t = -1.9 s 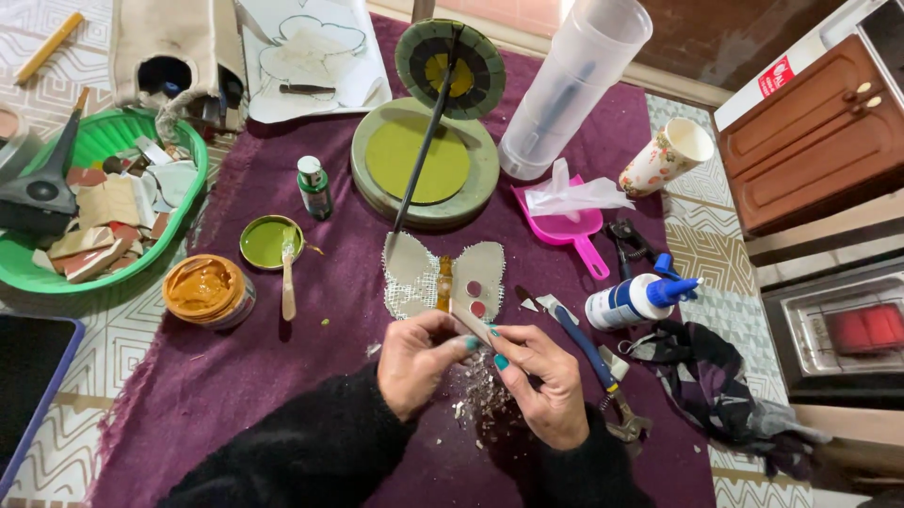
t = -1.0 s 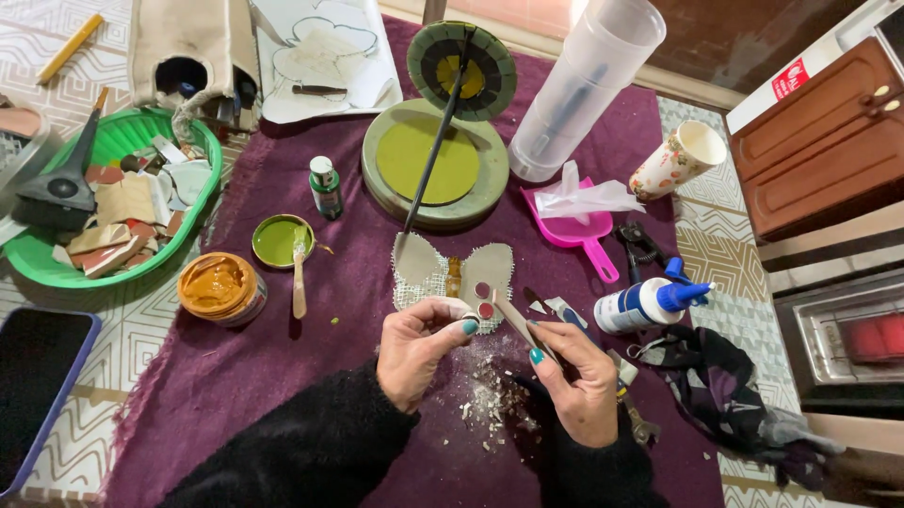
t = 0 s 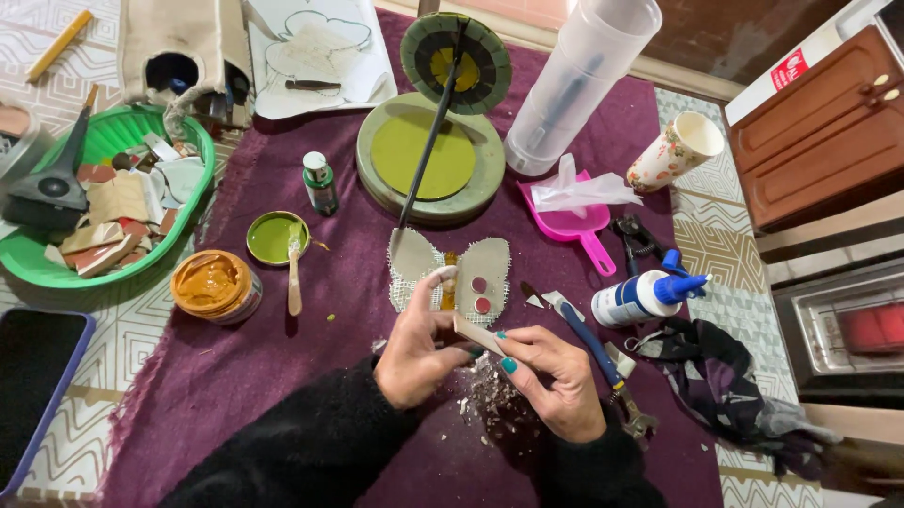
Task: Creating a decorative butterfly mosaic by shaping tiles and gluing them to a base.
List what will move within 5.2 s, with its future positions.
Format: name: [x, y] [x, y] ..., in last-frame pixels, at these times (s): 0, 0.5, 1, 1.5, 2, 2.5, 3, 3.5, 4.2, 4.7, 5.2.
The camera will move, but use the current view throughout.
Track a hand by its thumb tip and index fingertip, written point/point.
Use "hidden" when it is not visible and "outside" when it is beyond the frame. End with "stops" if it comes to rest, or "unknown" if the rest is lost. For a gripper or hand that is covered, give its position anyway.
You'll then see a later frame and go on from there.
flat beige sanding file: [480, 336] [470, 337] [471, 339] [503, 331] [470, 334] [520, 331] [519, 318] [512, 323] [477, 335] [472, 333] [470, 337]
left hand: [468, 358]/[454, 271] [477, 362]/[464, 279] [477, 364]/[463, 278] [469, 329]/[438, 258] [475, 363]/[463, 273] [460, 332]/[426, 259] [465, 324]/[467, 313] [463, 327]/[464, 294] [469, 356]/[458, 290] [480, 360]/[465, 289] [477, 363]/[463, 289]
right hand: [507, 364]/[497, 340] [501, 366]/[489, 341] [502, 367]/[490, 343] [527, 358]/[517, 334] [504, 362]/[492, 338] [548, 362]/[537, 336] [536, 347]/[532, 320] [529, 351]/[527, 323] [508, 366]/[495, 341] [504, 363]/[491, 340] [503, 364]/[487, 342]

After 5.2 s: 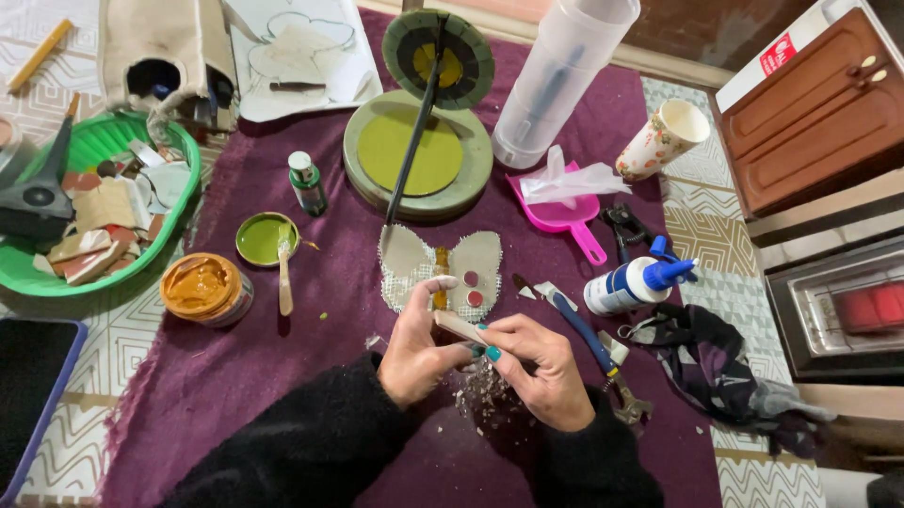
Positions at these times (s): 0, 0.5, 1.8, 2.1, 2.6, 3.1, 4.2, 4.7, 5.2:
flat beige sanding file: [462, 329] [468, 326] [484, 336] [474, 338] [488, 332] [514, 309] [465, 326] [465, 329] [478, 332]
left hand: [470, 355]/[455, 282] [466, 346]/[450, 276] [463, 342]/[439, 268] [464, 354]/[444, 271] [461, 336]/[433, 267] [456, 315]/[461, 306] [465, 350]/[452, 275] [465, 354]/[459, 279] [458, 344]/[446, 270]
right hand: [495, 355]/[479, 334] [500, 356]/[485, 331] [513, 364]/[497, 342] [506, 363]/[489, 342] [521, 360]/[505, 339] [531, 338]/[525, 309] [499, 352]/[478, 329] [497, 353]/[479, 332] [505, 358]/[486, 338]

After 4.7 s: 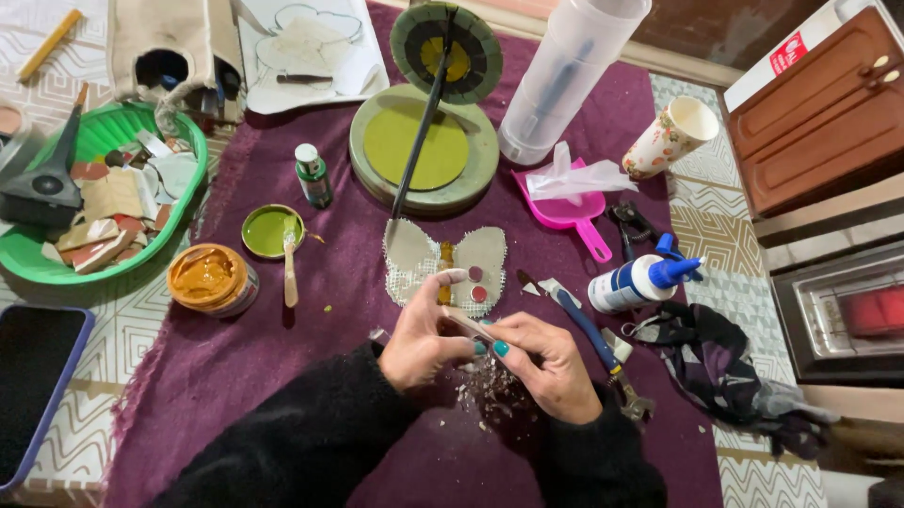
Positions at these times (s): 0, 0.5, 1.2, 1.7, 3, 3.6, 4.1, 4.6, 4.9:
flat beige sanding file: [470, 326] [482, 329] [473, 320] [475, 314] [522, 309] [514, 306] [491, 322] [473, 334] [476, 336]
left hand: [470, 351]/[464, 276] [462, 341]/[451, 266] [474, 346]/[463, 271] [474, 339]/[455, 271] [463, 315]/[461, 288] [464, 319]/[451, 272] [466, 330]/[437, 265] [467, 339]/[445, 269] [469, 337]/[446, 269]
right hand: [502, 351]/[484, 329] [510, 355]/[491, 335] [502, 349]/[483, 325] [497, 342]/[481, 314] [542, 339]/[533, 310] [532, 330]/[527, 305] [527, 339]/[506, 323] [507, 347]/[487, 332] [513, 350]/[490, 334]

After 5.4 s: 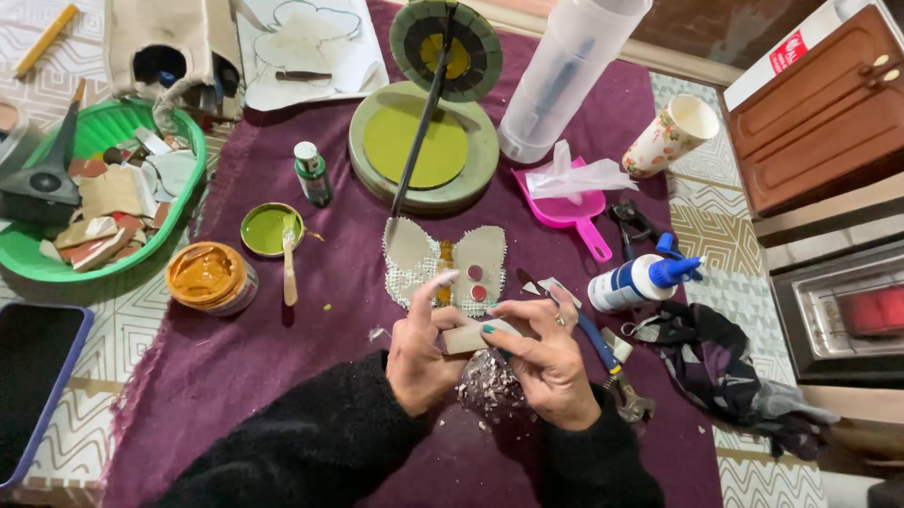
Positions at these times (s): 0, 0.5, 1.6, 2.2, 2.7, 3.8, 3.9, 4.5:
flat beige sanding file: [469, 337] [506, 309] [518, 290] [501, 306] [473, 326] [510, 310] [515, 307] [519, 303]
left hand: [476, 341]/[451, 267] [459, 322]/[421, 257] [466, 318]/[468, 302] [465, 322]/[439, 268] [473, 332]/[444, 278] [460, 329]/[430, 284] [464, 328]/[439, 290] [465, 321]/[467, 303]
right hand: [509, 355]/[485, 337] [541, 333]/[523, 313] [537, 316]/[539, 291] [524, 329]/[517, 302] [507, 351]/[486, 323] [536, 331]/[525, 313] [534, 329]/[527, 305] [537, 328]/[532, 302]

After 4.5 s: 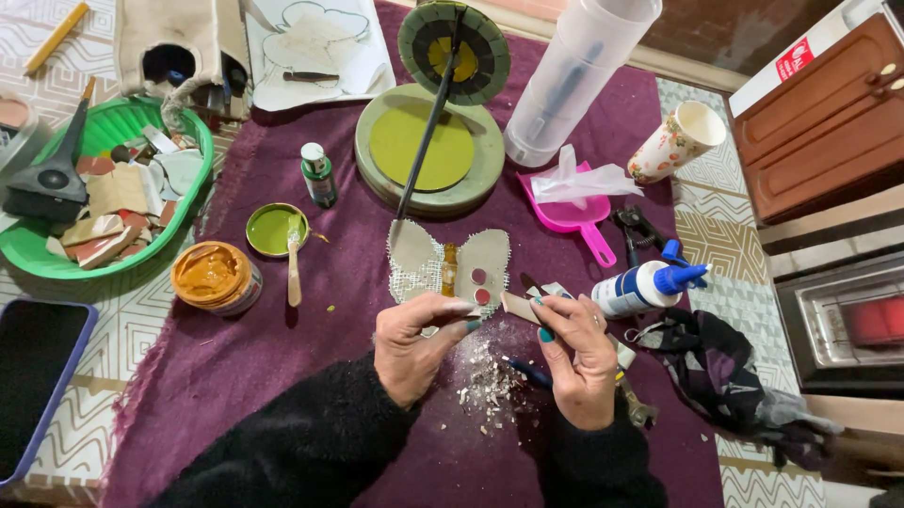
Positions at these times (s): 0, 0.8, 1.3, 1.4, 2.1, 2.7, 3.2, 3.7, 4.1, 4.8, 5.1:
flat beige sanding file: [523, 308] [495, 317] [502, 315] [521, 311] [524, 300] [518, 306] [471, 332] [468, 334] [460, 338] [511, 302] [511, 304]
left hand: [468, 325]/[471, 307] [466, 332]/[444, 273] [466, 332]/[444, 271] [464, 327]/[436, 267] [469, 332]/[471, 320] [470, 329]/[477, 305] [472, 340]/[449, 278] [471, 341]/[443, 270] [474, 342]/[443, 268] [468, 325]/[472, 310] [465, 326]/[473, 297]
right hand: [540, 333]/[535, 307] [532, 348]/[507, 317] [527, 338]/[515, 316] [543, 334]/[533, 310] [540, 329]/[539, 300] [534, 333]/[528, 305] [505, 352]/[484, 331] [500, 351]/[481, 332] [503, 351]/[481, 330] [531, 327]/[524, 302] [529, 331]/[522, 304]

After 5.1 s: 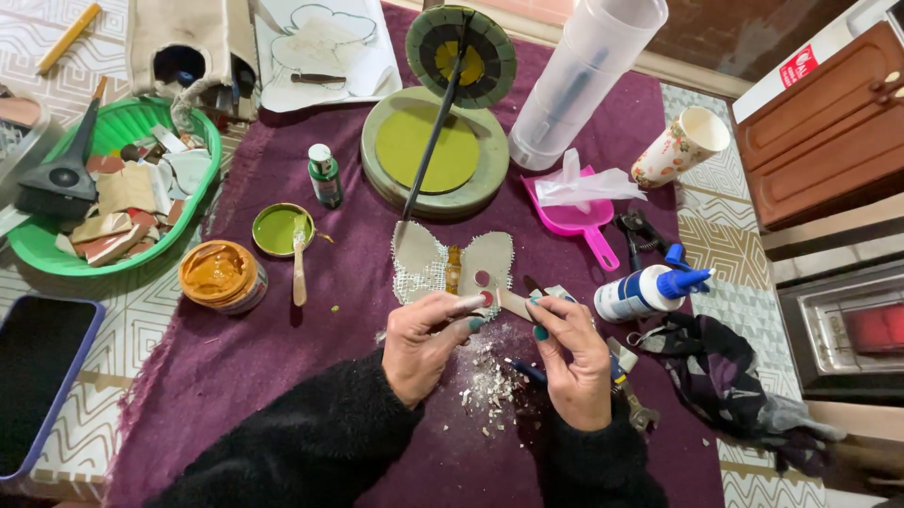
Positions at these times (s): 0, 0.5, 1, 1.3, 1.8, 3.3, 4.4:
flat beige sanding file: [518, 305] [477, 329] [485, 327] [537, 294] [537, 295] [564, 288] [561, 361]
small round red tile: [479, 312] [480, 311] [480, 310] [481, 309] [482, 307] [506, 266] [506, 266]
angular red tile shard with white back: [437, 332] [437, 332] [437, 332] [437, 332] [437, 332] [437, 332] [476, 342]
left hand: [473, 325]/[482, 297] [485, 337]/[459, 275] [486, 338]/[459, 274] [460, 306]/[480, 296] [454, 298]/[472, 285] [430, 282]/[442, 268] [460, 331]/[472, 316]
right hand: [536, 332]/[530, 305] [512, 354]/[489, 329] [522, 354]/[500, 329] [554, 321]/[554, 295] [551, 322]/[552, 296] [573, 316]/[579, 294] [639, 436]/[660, 396]

